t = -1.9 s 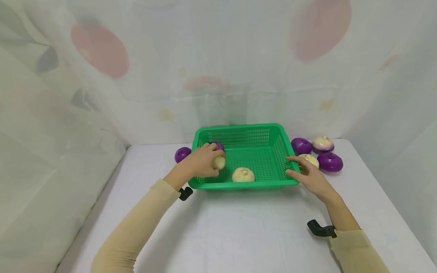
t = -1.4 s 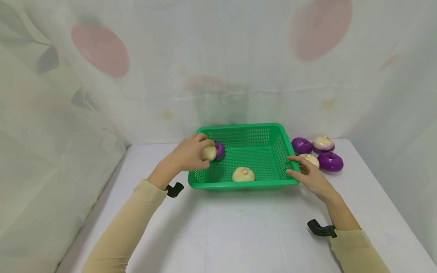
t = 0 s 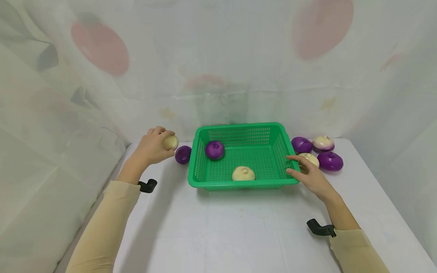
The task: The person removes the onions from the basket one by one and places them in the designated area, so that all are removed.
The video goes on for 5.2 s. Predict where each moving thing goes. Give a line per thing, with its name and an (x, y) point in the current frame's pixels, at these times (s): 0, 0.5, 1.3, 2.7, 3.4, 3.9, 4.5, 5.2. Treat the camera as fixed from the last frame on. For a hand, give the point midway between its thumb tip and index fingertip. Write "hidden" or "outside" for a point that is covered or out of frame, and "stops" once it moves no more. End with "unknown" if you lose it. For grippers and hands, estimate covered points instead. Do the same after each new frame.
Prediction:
cream onion with purple base: (170, 143) (165, 146) (165, 153) (168, 156) hidden hidden hidden (165, 157)
left hand: (167, 143) (162, 146) (162, 152) (165, 153) (167, 144) (176, 136) (192, 135) (212, 142)

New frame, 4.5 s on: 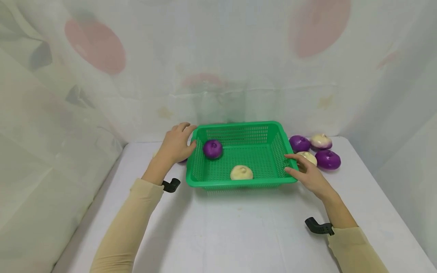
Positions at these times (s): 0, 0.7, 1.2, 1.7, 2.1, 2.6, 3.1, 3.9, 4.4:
left hand: (190, 134) (210, 141) (219, 148) (228, 157) (232, 162) (238, 164) (241, 170) stops

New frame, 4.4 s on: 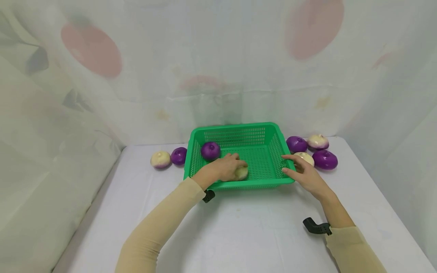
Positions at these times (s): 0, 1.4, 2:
cream onion: (239, 172) (223, 164) (213, 159)
left hand: (239, 173) (223, 168) (212, 162)

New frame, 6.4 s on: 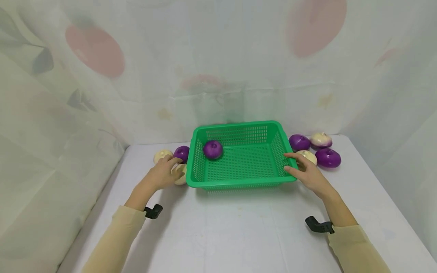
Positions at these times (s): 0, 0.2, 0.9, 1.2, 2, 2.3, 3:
left hand: (177, 168) (175, 162) (185, 148) (194, 144) (209, 135) (212, 135) (215, 137)

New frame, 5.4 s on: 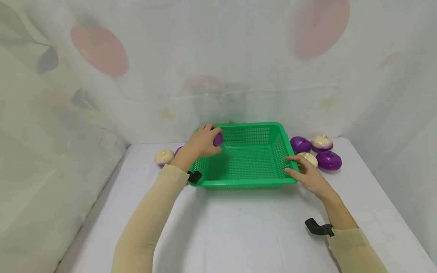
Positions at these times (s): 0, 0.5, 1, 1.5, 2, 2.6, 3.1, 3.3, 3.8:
purple onion: (215, 140) (205, 140) (191, 142) (179, 148) (169, 155) (164, 166) (163, 171) stops
left hand: (216, 142) (206, 141) (190, 143) (178, 148) (168, 156) (163, 167) (163, 171) stops

